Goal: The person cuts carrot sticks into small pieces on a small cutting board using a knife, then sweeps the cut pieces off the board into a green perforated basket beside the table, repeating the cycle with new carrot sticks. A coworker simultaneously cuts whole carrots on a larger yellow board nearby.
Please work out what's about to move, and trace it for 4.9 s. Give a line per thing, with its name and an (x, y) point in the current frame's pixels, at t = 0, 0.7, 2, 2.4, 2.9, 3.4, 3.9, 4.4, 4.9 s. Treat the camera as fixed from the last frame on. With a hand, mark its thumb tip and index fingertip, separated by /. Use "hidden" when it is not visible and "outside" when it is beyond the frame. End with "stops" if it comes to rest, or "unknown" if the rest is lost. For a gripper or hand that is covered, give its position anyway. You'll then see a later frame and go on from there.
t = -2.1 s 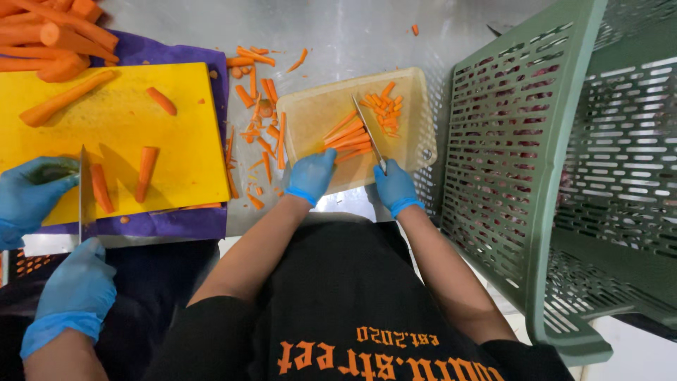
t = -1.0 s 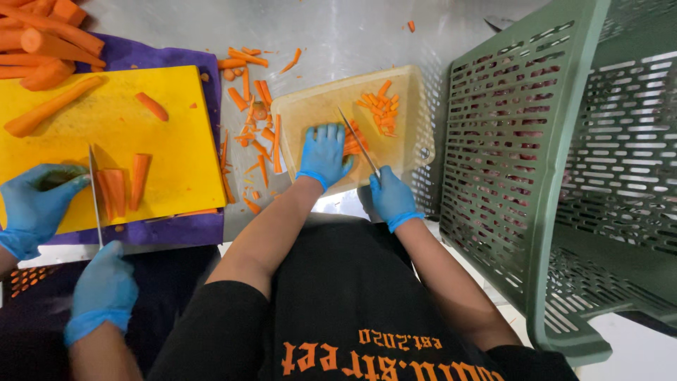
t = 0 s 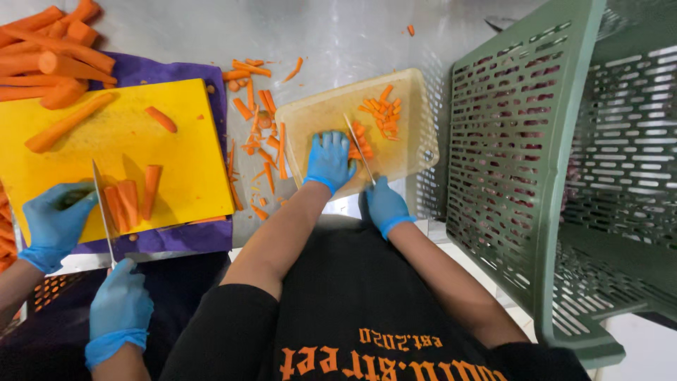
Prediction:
kitchen knife: (362, 156) (354, 156) (340, 160) (333, 155) (325, 174) (371, 146) (368, 146) (367, 150) (361, 158)
large bunch of carrot sticks: (357, 143) (352, 143) (349, 144) (350, 141) (347, 137) (372, 126) stops
few thin carrot sticks: (281, 150) (281, 150) (281, 150) (281, 150) (281, 150) (281, 150) (278, 144) (333, 160) (337, 152)
left hand: (353, 162)/(342, 138) (341, 165)/(330, 142) (324, 170)/(320, 153) (319, 163)/(320, 154) (293, 175)/(290, 169) (268, 179)/(257, 165) (274, 154)/(263, 149) (325, 157)/(325, 152) (328, 155)/(325, 151)
right hand: (367, 188)/(379, 181) (366, 186)/(376, 183) (354, 190)/(364, 186) (349, 183)/(356, 181) (342, 196)/(347, 192) (376, 171)/(385, 172) (375, 174)/(384, 171) (375, 176)/(383, 174) (371, 187)/(380, 186)

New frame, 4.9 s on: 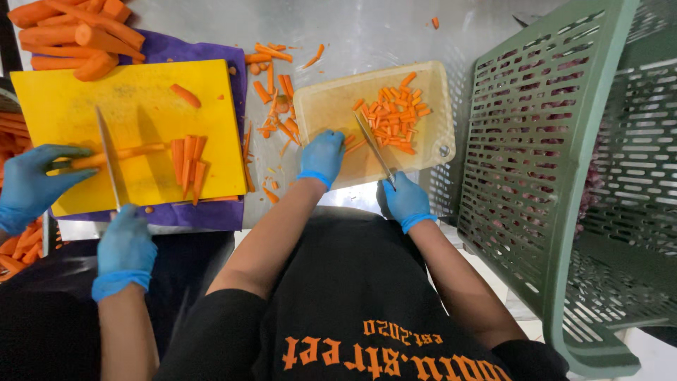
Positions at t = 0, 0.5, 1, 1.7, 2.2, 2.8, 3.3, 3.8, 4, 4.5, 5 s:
kitchen knife: (377, 152) (368, 159) (372, 157) (361, 168) (353, 165) (354, 159) (386, 145) (389, 153) (386, 155) (385, 155) (374, 159)
few thin carrot sticks: (352, 143) (349, 147) (355, 140) (345, 151) (345, 144) (361, 130) hidden hidden hidden hidden hidden
small bunch of thick carrot sticks: (269, 54) (269, 54) (269, 54) (269, 54) (269, 54) (269, 54) (269, 54) (261, 53) (259, 54) (354, 150) (345, 155)
left hand: (344, 146)/(341, 142) (342, 163)/(338, 148) (351, 155)/(349, 143) (336, 169)/(331, 159) (338, 166)/(332, 160) (333, 157)/(328, 153) (268, 106)/(266, 84) (263, 54)/(264, 47) (261, 54)/(258, 49) (356, 167)/(343, 144) (335, 169)/(332, 149)
right hand: (384, 182)/(393, 182) (379, 186)/(390, 187) (384, 184)/(394, 183) (377, 193)/(386, 188) (372, 187)/(381, 183) (368, 184)/(377, 179) (391, 171)/(402, 165) (392, 176)/(398, 175) (394, 180)/(396, 185) (391, 181)/(400, 175) (383, 185)/(391, 181)

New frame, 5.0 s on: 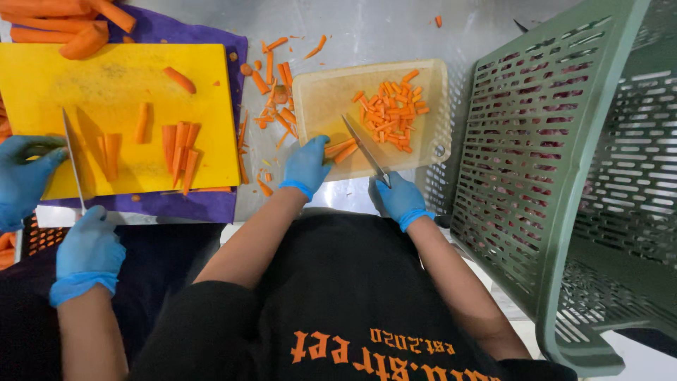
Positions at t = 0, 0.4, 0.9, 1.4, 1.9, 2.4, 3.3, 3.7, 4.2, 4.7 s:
kitchen knife: (369, 156) (371, 159) (358, 159) (355, 164) (351, 159) (364, 158) (364, 167) stops
small bunch of thick carrot sticks: (341, 150) (345, 150) (346, 153) (345, 152) (351, 148) (358, 129) hidden hidden hidden hidden
left hand: (330, 163)/(327, 143) (342, 168)/(336, 146) (342, 167)/(341, 152) (339, 170)/(336, 148) (340, 166)/(335, 155) (265, 97)/(274, 76) (284, 92)/(283, 90) (290, 79)/(299, 63) (267, 64)/(271, 63) (263, 67)/(260, 69)
right hand: (378, 182)/(385, 178) (379, 185)/(390, 186) (370, 188)/(382, 187) (367, 192)/(379, 190) (362, 183)/(374, 182) (374, 181)/(385, 181) stops

